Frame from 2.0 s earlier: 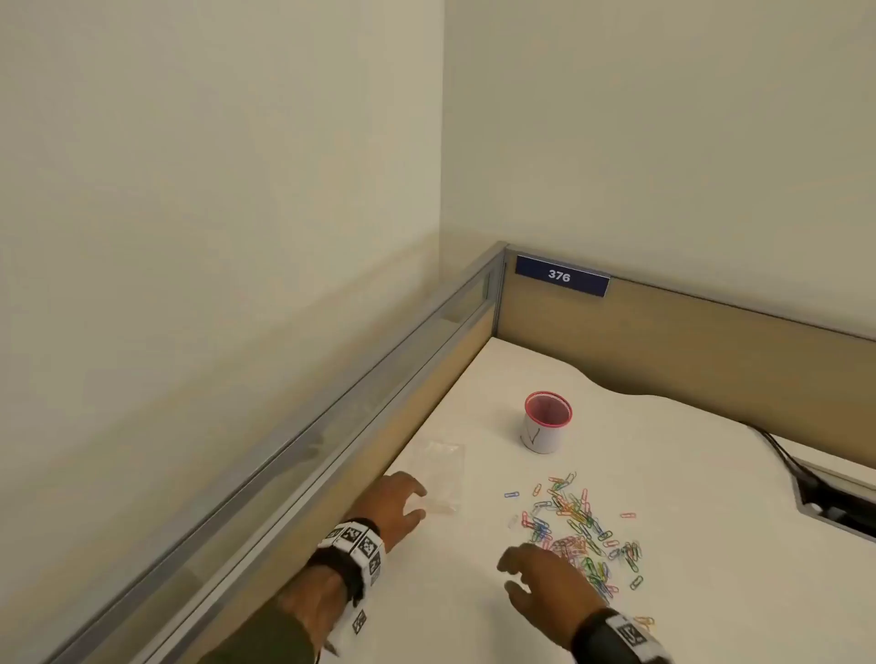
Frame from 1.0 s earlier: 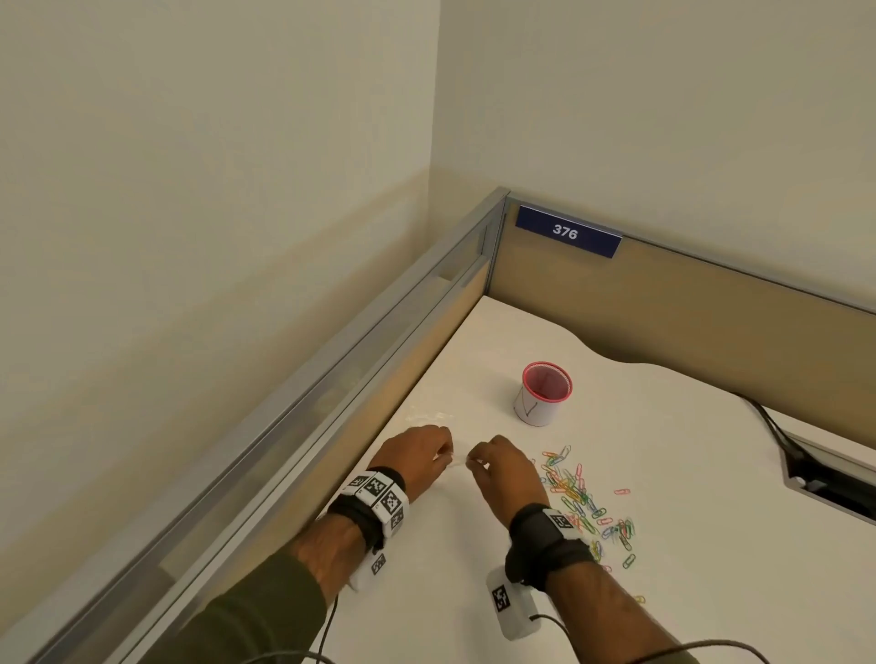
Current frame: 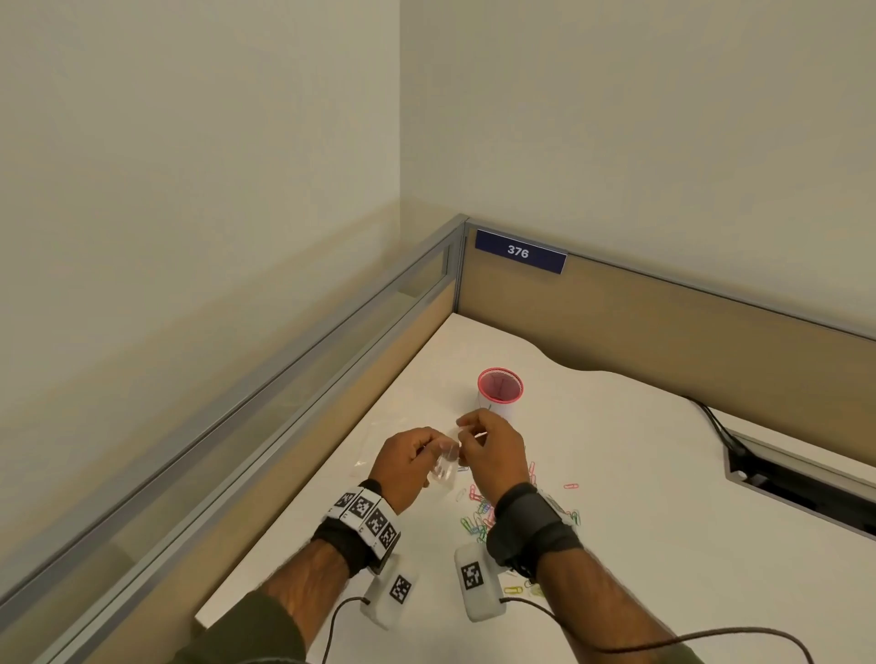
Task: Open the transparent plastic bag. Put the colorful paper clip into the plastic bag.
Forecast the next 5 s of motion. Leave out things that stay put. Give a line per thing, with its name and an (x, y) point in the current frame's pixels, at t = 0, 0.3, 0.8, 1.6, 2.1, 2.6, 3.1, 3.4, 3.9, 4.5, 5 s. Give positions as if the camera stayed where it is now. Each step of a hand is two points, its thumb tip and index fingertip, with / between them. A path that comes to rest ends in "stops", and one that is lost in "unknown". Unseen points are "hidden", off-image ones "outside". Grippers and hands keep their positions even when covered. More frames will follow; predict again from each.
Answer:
transparent plastic bag: (448, 461) (445, 431) (435, 429) (444, 427) (426, 416) (433, 418) (427, 424) (433, 425) (453, 436) (435, 429) (431, 426)
pile of colorful paper clips: (480, 515) (480, 515) (480, 515) (480, 515) (480, 515) (480, 515) (480, 515) (480, 515) (480, 515) (480, 515) (512, 508)
left hand: (446, 438)/(452, 452) (437, 424)/(440, 432) (438, 418)/(433, 429) (458, 480)/(450, 404) (445, 446)/(437, 411) (455, 449)/(447, 415) (449, 454)/(447, 408) (462, 449)/(452, 413) (471, 458)/(460, 425) (450, 447)/(435, 419) (447, 445)/(432, 415)
right hand: (464, 431)/(459, 419) (439, 430)/(448, 419) (440, 424)/(438, 425) (450, 429)/(437, 427) (418, 422)/(428, 415) (410, 430)/(421, 437) (409, 435)/(415, 444) (427, 437)/(427, 439) (471, 423)/(467, 422) (557, 511)/(555, 498) (538, 584)/(560, 550)

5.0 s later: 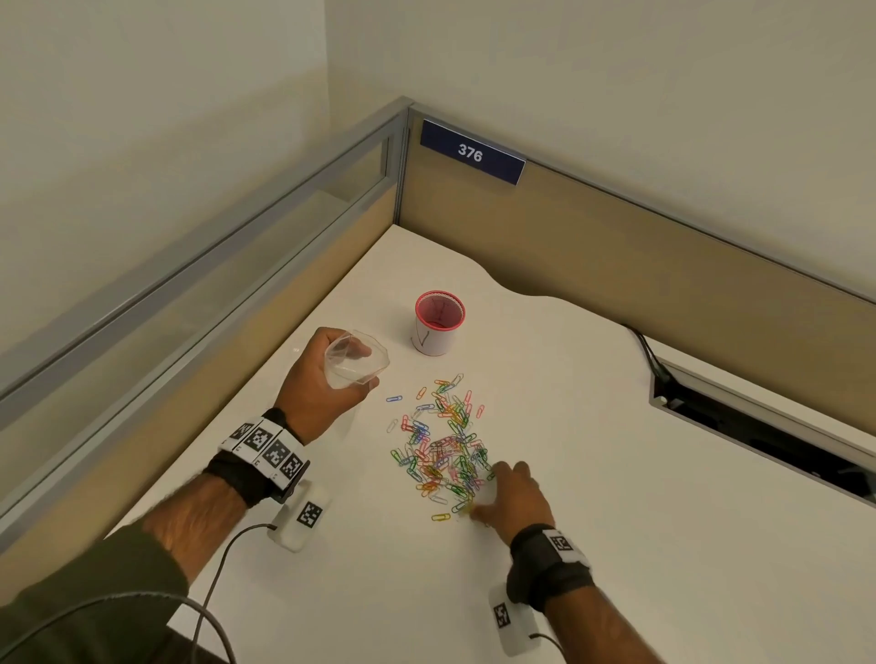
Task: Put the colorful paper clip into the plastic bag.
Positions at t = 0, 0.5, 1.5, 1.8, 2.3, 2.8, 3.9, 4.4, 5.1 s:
transparent plastic bag: (355, 361) (358, 374) (395, 380) (393, 385) (366, 377) (365, 376) (394, 383) (371, 373) (375, 368)
pile of colorful paper clips: (442, 452) (427, 435) (434, 450) (434, 450) (434, 450) (434, 438) stops
left hand: (374, 382)/(357, 348) (375, 395)/(357, 361) (414, 401)/(399, 363) (418, 403)/(401, 369) (387, 393)/(370, 363) (385, 393)/(369, 362) (418, 398)/(403, 366) (391, 390)/(377, 360) (396, 383)/(384, 356)
right hand: (466, 512)/(490, 478) (434, 467)/(438, 447) (415, 366)/(412, 359) (403, 365)/(397, 360) (503, 464)/(500, 462) (448, 486)/(452, 467) (411, 356)/(406, 346) (484, 405)/(475, 390) (446, 478)/(463, 455)

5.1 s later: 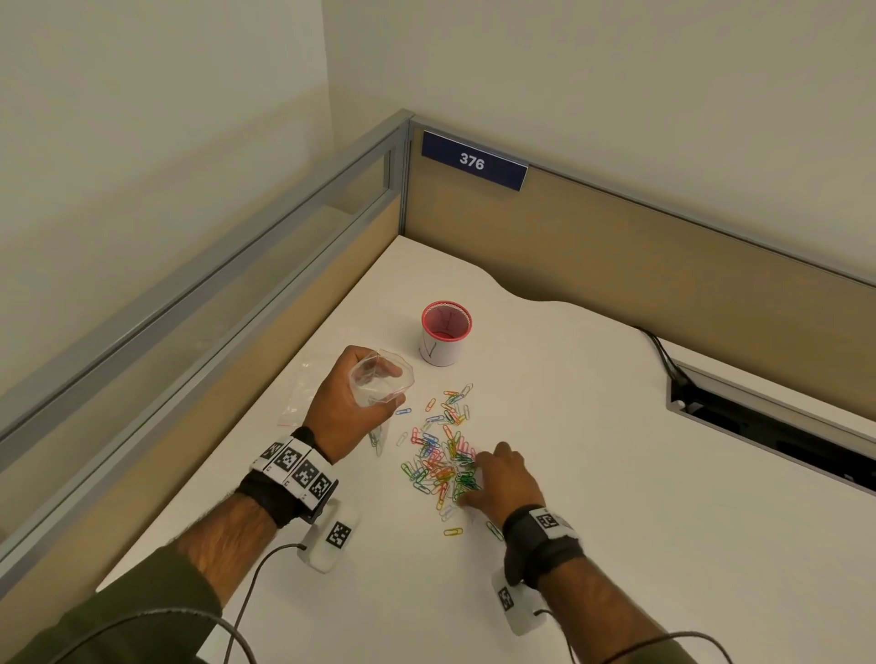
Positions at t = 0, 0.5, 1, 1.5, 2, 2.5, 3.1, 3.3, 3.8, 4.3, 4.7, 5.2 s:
transparent plastic bag: (381, 383) (384, 386) (387, 383) (403, 381) (401, 379) (381, 388) (380, 387) (379, 389) (382, 391) (382, 393) (384, 392) (399, 394)
left hand: (402, 397)/(389, 371) (406, 402)/(391, 373) (407, 398)/(393, 369) (426, 397)/(407, 365) (420, 394)/(401, 365) (402, 401)/(383, 372) (401, 402)/(381, 372) (402, 406)/(383, 375) (405, 405)/(385, 375) (405, 408)/(386, 376) (405, 407)/(387, 377) (419, 411)/(403, 379)
right hand: (458, 491)/(474, 467) (443, 473)/(443, 452) (474, 435)/(468, 435) (427, 340)/(420, 331) (447, 358)/(441, 354) (509, 517)/(506, 507) (443, 525)/(436, 530) (471, 490)/(456, 488) (488, 483)/(490, 480) (441, 487)/(441, 456) (464, 455)/(464, 455) (454, 372)/(456, 368)

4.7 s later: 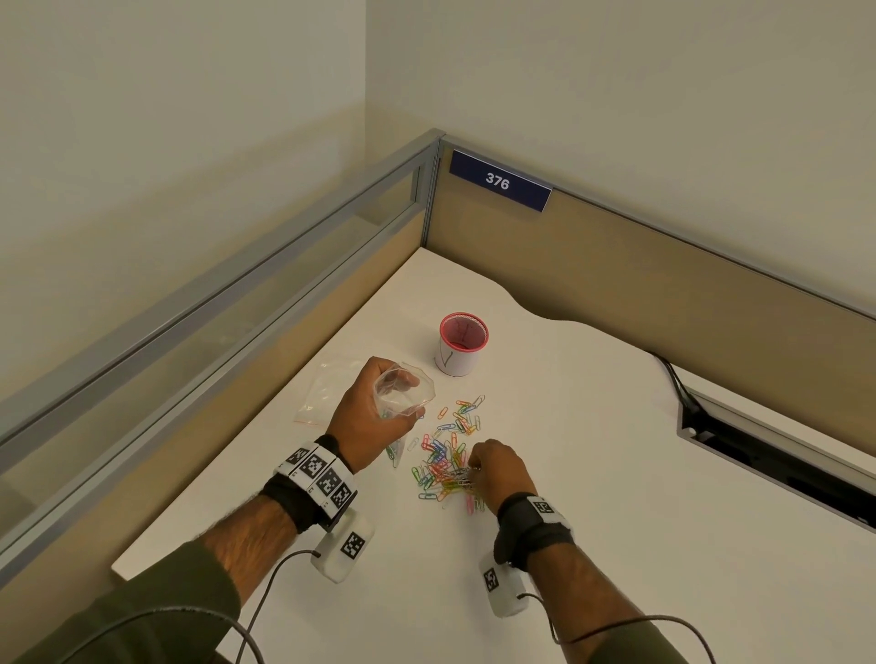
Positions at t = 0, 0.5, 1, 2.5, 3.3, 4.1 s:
transparent plastic bag: (402, 394) (417, 398) (419, 397) (400, 393) (422, 392) (425, 388)
left hand: (422, 411)/(407, 380) (435, 416)/(421, 383) (440, 413)/(424, 382) (420, 409)/(405, 378) (441, 411)/(426, 380) (440, 406)/(428, 373)
right hand: (473, 464)/(473, 465) (473, 380)/(475, 375) (469, 358)/(463, 358) (448, 478)/(455, 467) (476, 395)/(475, 393) (499, 410)/(491, 404)

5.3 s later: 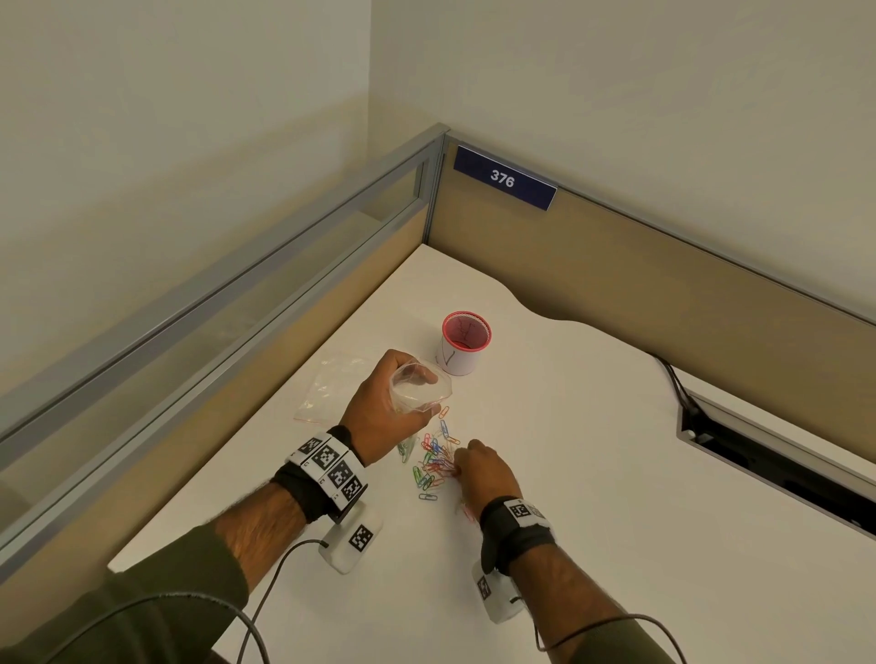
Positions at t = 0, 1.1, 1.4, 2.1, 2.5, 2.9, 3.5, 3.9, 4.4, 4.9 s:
transparent plastic bag: (419, 390) (425, 393) (421, 392) (382, 390) (376, 383) (363, 382) (372, 396) (372, 401) (382, 399) (397, 397)
pile of colorful paper clips: (437, 461) (443, 467) (443, 467) (442, 467) (436, 468) (435, 475) (424, 479) (428, 490) (444, 495) (444, 495)
left hand: (437, 407)/(423, 373) (451, 408)/(436, 372) (446, 408)/(429, 375) (403, 406)/(391, 375) (395, 398)/(382, 369) (382, 395)/(369, 367) (393, 409)/(378, 379) (393, 415)/(377, 384) (403, 415)/(386, 382) (415, 411)/(400, 379)
right hand: (456, 470)/(460, 465) (435, 380)/(431, 374) (442, 374)/(436, 369) (470, 495)/(477, 489) (460, 436)/(448, 420) (439, 453)/(414, 422) (422, 503)/(430, 469) (444, 478)/(446, 475) (472, 455)/(464, 456) (468, 395)/(458, 389)

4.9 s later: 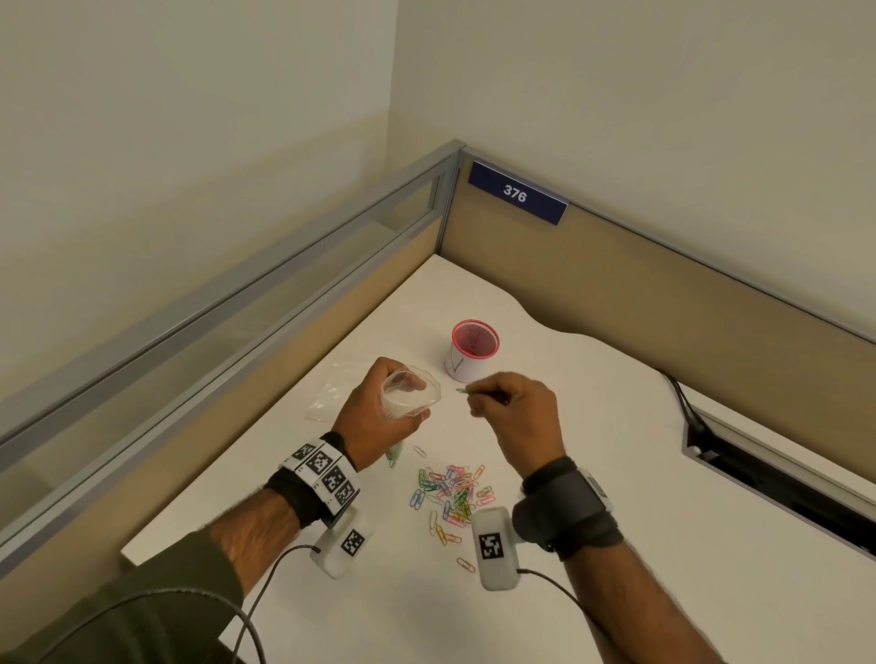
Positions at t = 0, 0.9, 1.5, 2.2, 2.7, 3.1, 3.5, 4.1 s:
right hand: (477, 398)/(468, 391) (479, 420)/(466, 415) (465, 530)/(450, 532) (454, 507)/(454, 473) (452, 478)/(453, 475) (486, 441)/(482, 438) (448, 380)/(443, 372) (472, 378)/(465, 373)

